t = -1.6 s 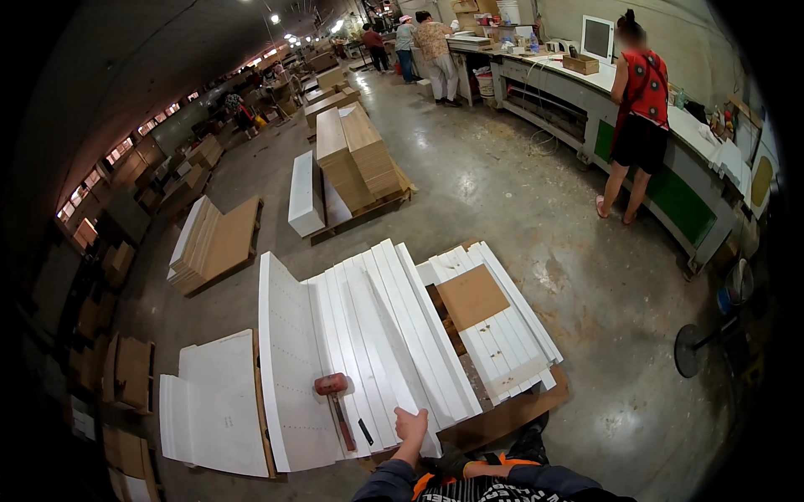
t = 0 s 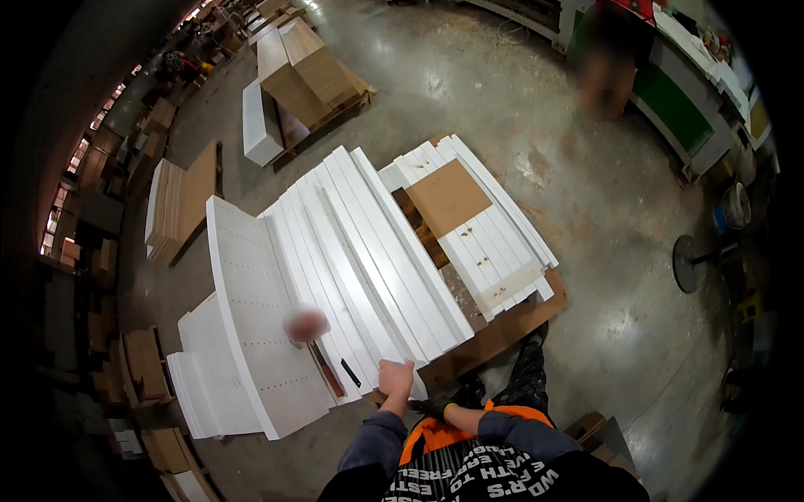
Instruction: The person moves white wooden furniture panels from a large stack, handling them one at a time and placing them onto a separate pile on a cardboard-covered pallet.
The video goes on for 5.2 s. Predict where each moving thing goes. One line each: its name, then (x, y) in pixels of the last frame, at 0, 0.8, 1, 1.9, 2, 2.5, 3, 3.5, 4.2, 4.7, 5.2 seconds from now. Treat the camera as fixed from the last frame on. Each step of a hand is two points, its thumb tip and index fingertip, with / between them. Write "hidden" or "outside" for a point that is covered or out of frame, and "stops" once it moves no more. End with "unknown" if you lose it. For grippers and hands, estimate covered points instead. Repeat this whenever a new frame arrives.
long white drilled wooden panel: (352, 286) (349, 284) (353, 284) (352, 289) (352, 288) (352, 289) (350, 286) (344, 281) (338, 283) (347, 268) (347, 268)
left hand: (410, 362)/(388, 366) (402, 352)/(379, 357) (408, 358)/(382, 362) (408, 378)/(391, 384) (410, 377)/(392, 383) (409, 376)/(391, 383) (407, 371)/(388, 379) (405, 367)/(381, 371) (404, 366)/(373, 368) (437, 305)/(423, 291) (434, 313)/(425, 299)
right hand: (406, 406)/(412, 396) (401, 404)/(409, 393) (413, 410)/(421, 404) (409, 415)/(412, 409) (408, 413)/(413, 407) (410, 409)/(417, 408) (406, 397)/(414, 401) (401, 395)/(403, 398) (456, 365)/(459, 360) (462, 343)/(458, 323) (470, 347)/(462, 334)

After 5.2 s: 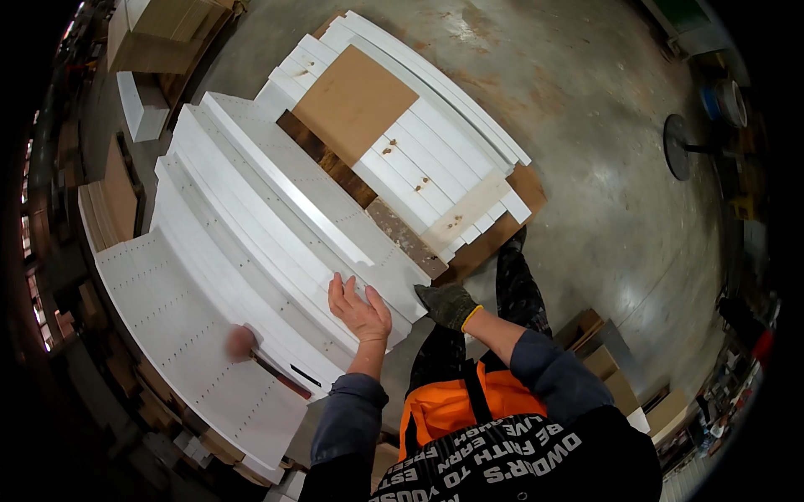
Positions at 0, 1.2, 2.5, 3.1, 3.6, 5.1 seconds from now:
long white drilled wooden panel: (308, 195) (330, 199) (392, 155) (393, 148) (370, 158) (268, 227)
left hand: (369, 291)/(352, 278) (406, 238)/(360, 254) (460, 215)/(430, 229) (464, 215)/(446, 219) (461, 257)/(464, 234) (356, 283)/(344, 270)
right hand: (431, 304)/(419, 287) (446, 315)/(449, 292) (522, 280)/(515, 280) (499, 268)/(497, 252) (505, 377)/(527, 317) (457, 404)/(454, 355)

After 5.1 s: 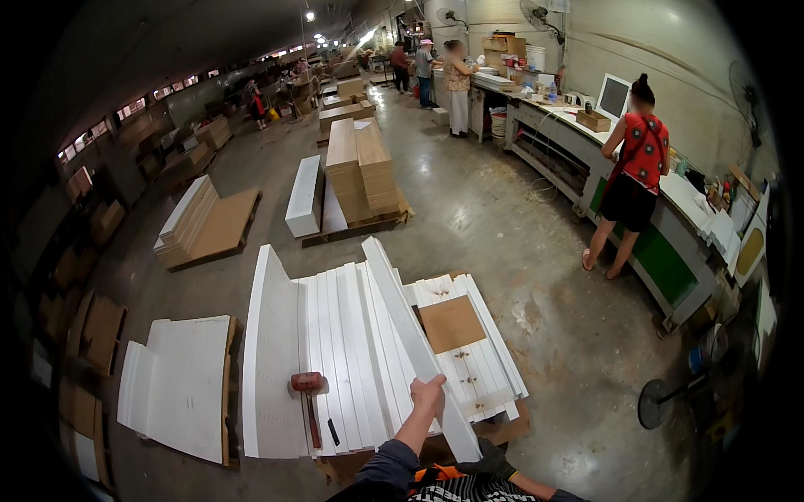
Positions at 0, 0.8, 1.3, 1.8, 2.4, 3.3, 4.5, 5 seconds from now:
long white drilled wooden panel: (411, 339) (399, 366) (397, 366) (398, 377) (407, 380) (404, 375) (354, 361) (357, 358)
left hand: (443, 378)/(430, 379) (422, 399)/(394, 395) (419, 401)/(392, 398) (417, 400)/(396, 397) (420, 400)/(398, 397) (419, 399)/(398, 397) (369, 392)/(350, 389) (371, 388)/(350, 385)
right hand: (458, 467)/(463, 445) (421, 474)/(430, 459) (422, 477)/(434, 456) (446, 483)/(445, 462) (446, 489)/(444, 463) (447, 479)/(446, 461) (383, 471)/(383, 465) (379, 466)/(378, 462)

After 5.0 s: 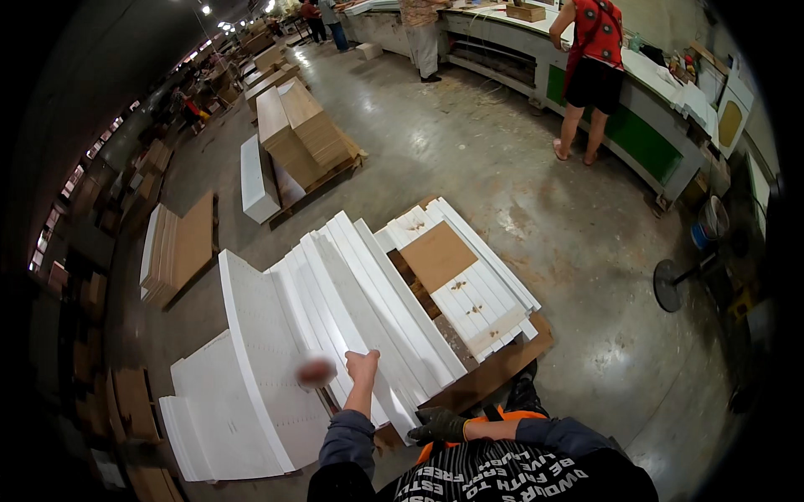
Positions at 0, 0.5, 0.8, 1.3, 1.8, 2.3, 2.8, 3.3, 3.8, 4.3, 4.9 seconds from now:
long white drilled wooden panel: (350, 329) (346, 322) (345, 324) (349, 332) (350, 331) (346, 331) (345, 330) (349, 326) (346, 327) (333, 317) (333, 317)
left hand: (376, 354)/(356, 357) (372, 345)/(354, 347) (373, 352)/(350, 353) (380, 368)/(355, 368) (379, 365)/(356, 365) (379, 367)/(355, 367) (379, 364)/(348, 362) (408, 395)/(368, 391) (406, 396)/(373, 393) (401, 384)/(364, 379) (424, 347)/(412, 335)
right hand: (410, 434)/(410, 428) (404, 426)/(408, 412) (397, 424)/(401, 412) (400, 434)/(404, 413) (412, 427)/(409, 413) (448, 431)/(441, 421) (443, 422)/(439, 412) (431, 426)/(426, 416) (441, 417)/(433, 410) (468, 413)/(464, 410) (460, 380)/(453, 365)

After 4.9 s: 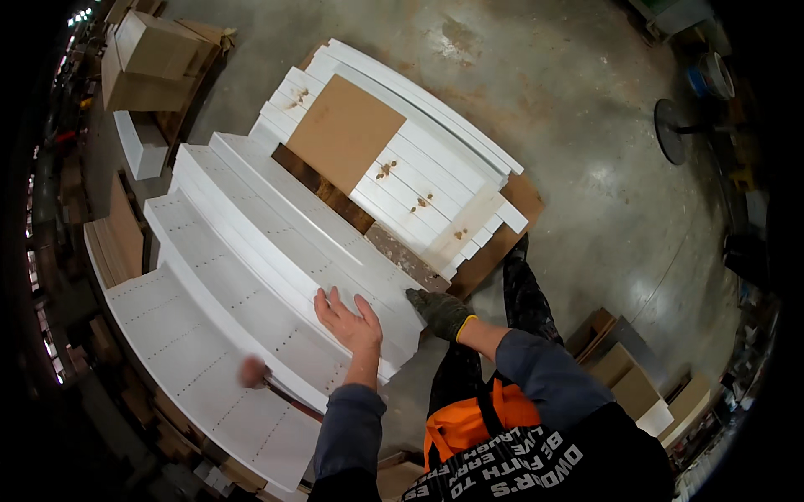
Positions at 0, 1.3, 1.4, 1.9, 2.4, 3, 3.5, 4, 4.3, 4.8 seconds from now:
right hand: (427, 313)/(412, 291) (442, 323)/(436, 295) (443, 318)/(434, 297) (428, 329)/(435, 293) (427, 331)/(438, 296) (427, 329)/(425, 292) (433, 326)/(427, 293) (430, 323)/(418, 283) (428, 321)/(410, 280) (427, 318)/(405, 282)

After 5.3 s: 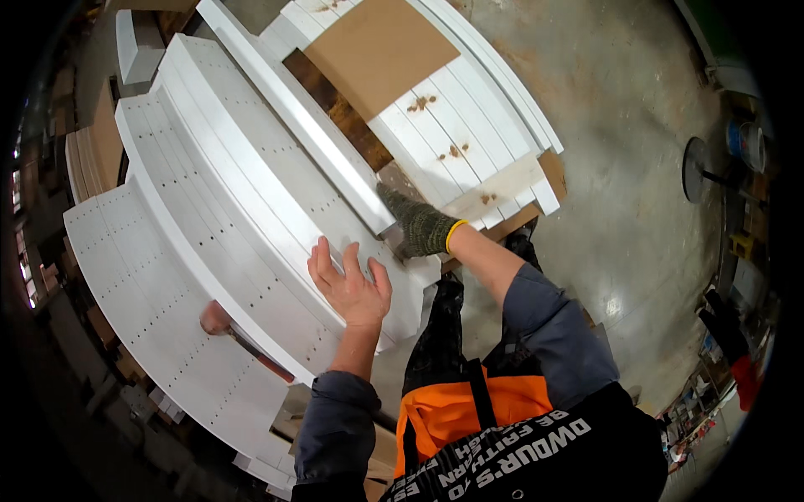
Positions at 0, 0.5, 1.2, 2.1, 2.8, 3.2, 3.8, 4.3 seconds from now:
long white drilled wooden panel: (308, 123) (301, 109) (376, 156) (408, 139) (420, 125) (420, 151) (198, 338) (130, 362)
left hand: (369, 263)/(355, 247) (373, 265)/(363, 249) (470, 232)/(436, 227) (492, 213)/(458, 217) (498, 198)/(479, 198) (525, 294)/(545, 263) (256, 414)/(386, 371) (187, 459)/(194, 452)
right hand: (395, 241)/(379, 187) (374, 214)/(387, 182) (486, 296)/(476, 260) (520, 266)/(521, 258) (517, 260)/(512, 257) (555, 375)/(576, 327) (585, 427)/(634, 398) (572, 423)/(620, 397)

